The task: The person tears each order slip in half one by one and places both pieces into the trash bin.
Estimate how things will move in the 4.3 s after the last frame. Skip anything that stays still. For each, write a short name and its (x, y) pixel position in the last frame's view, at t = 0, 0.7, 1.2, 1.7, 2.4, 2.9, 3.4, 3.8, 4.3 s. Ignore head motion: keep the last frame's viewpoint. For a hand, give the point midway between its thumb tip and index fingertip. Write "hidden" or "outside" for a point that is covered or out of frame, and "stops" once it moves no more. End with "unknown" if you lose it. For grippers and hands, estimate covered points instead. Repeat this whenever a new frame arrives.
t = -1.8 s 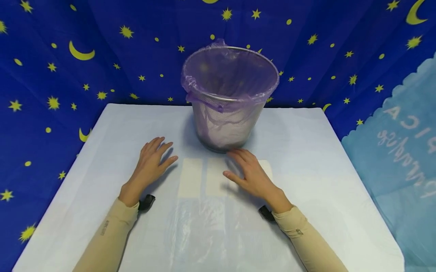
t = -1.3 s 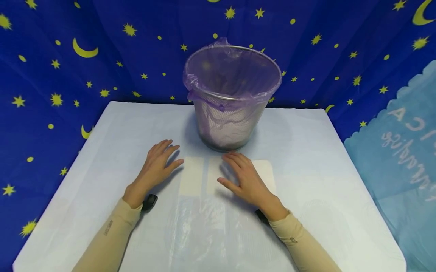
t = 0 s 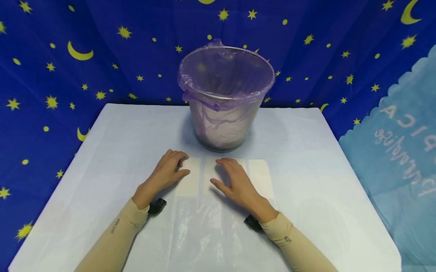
white paper order slip: (189, 178) (189, 176) (189, 172) (186, 161) (201, 168) (204, 167) (211, 170) (211, 174) (210, 179)
left hand: (187, 165) (184, 168) (179, 161) (172, 155) (187, 161) (190, 165) (197, 174) (198, 176) (202, 173)
right hand: (212, 171) (213, 172) (213, 173) (214, 172) (216, 170) (220, 170) (226, 165) (224, 166) (219, 171)

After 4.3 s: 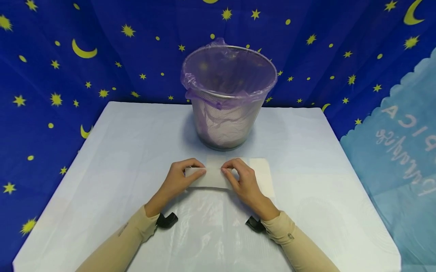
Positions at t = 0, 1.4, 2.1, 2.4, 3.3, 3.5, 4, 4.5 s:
white paper order slip: (212, 178) (218, 175) (220, 162) (222, 157) (227, 136) (228, 130) (232, 110) (242, 92)
left hand: (204, 171) (216, 166) (220, 152) (222, 146) (228, 123) (229, 116) (234, 94) (242, 71)
right hand: (220, 169) (218, 167) (223, 152) (225, 147) (231, 123) (233, 116) (238, 94) (247, 71)

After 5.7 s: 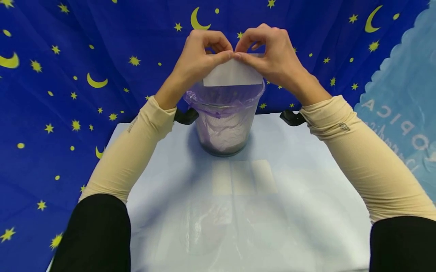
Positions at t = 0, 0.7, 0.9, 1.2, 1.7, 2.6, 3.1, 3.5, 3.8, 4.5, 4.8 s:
white paper order slip: (233, 72) (228, 73) (229, 74) (230, 76) (232, 77) (216, 76) (214, 77) hidden hidden hidden hidden
left hand: (231, 53) (225, 56) (227, 57) (227, 60) (230, 64) (221, 59) (218, 60) (214, 58) (209, 60) (187, 69) (180, 76)
right hand: (235, 53) (230, 55) (231, 56) (233, 59) (235, 66) (243, 51) (243, 51) (250, 56) (258, 60) (276, 76) (277, 83)

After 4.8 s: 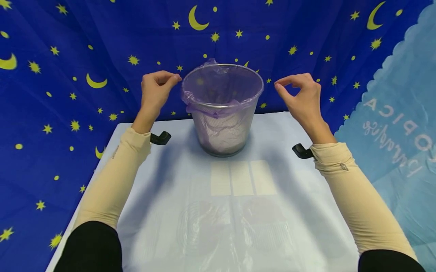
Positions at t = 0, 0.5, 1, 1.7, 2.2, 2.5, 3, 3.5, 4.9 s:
left hand: (178, 75) (173, 94) (180, 114) (194, 136) (201, 149) (206, 154) (211, 161) stops
right hand: (276, 83) (277, 100) (273, 120) (260, 140) (246, 152) (242, 157) (239, 162) (238, 163) (236, 167)

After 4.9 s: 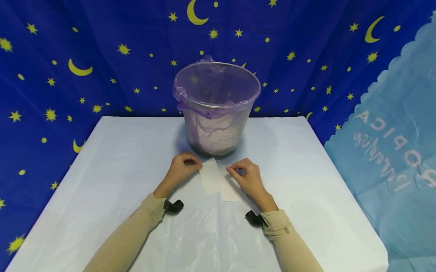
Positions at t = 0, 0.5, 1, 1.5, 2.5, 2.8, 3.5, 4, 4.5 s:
white paper order slip: (213, 176) (214, 172) (217, 171) (221, 169) (216, 182) (218, 183) (218, 181) (218, 176) (219, 167)
left hand: (200, 166) (199, 163) (201, 164) (204, 169) (211, 172) (214, 174) (218, 172) (217, 168) (217, 158)
right hand: (227, 171) (224, 172) (226, 170) (229, 164) (220, 174) (220, 175) (219, 173) (218, 169) (219, 159)

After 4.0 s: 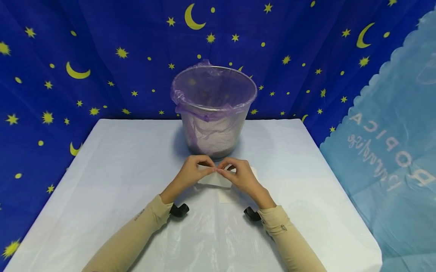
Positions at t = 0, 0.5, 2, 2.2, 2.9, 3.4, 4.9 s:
white paper order slip: (215, 178) (217, 168) (217, 146) (218, 143) (217, 133) (219, 120) (222, 84)
left hand: (214, 169) (215, 160) (217, 136) (216, 133) (216, 120) (218, 107) (221, 67)
right hand: (216, 170) (217, 161) (220, 137) (220, 134) (220, 120) (222, 107) (224, 67)

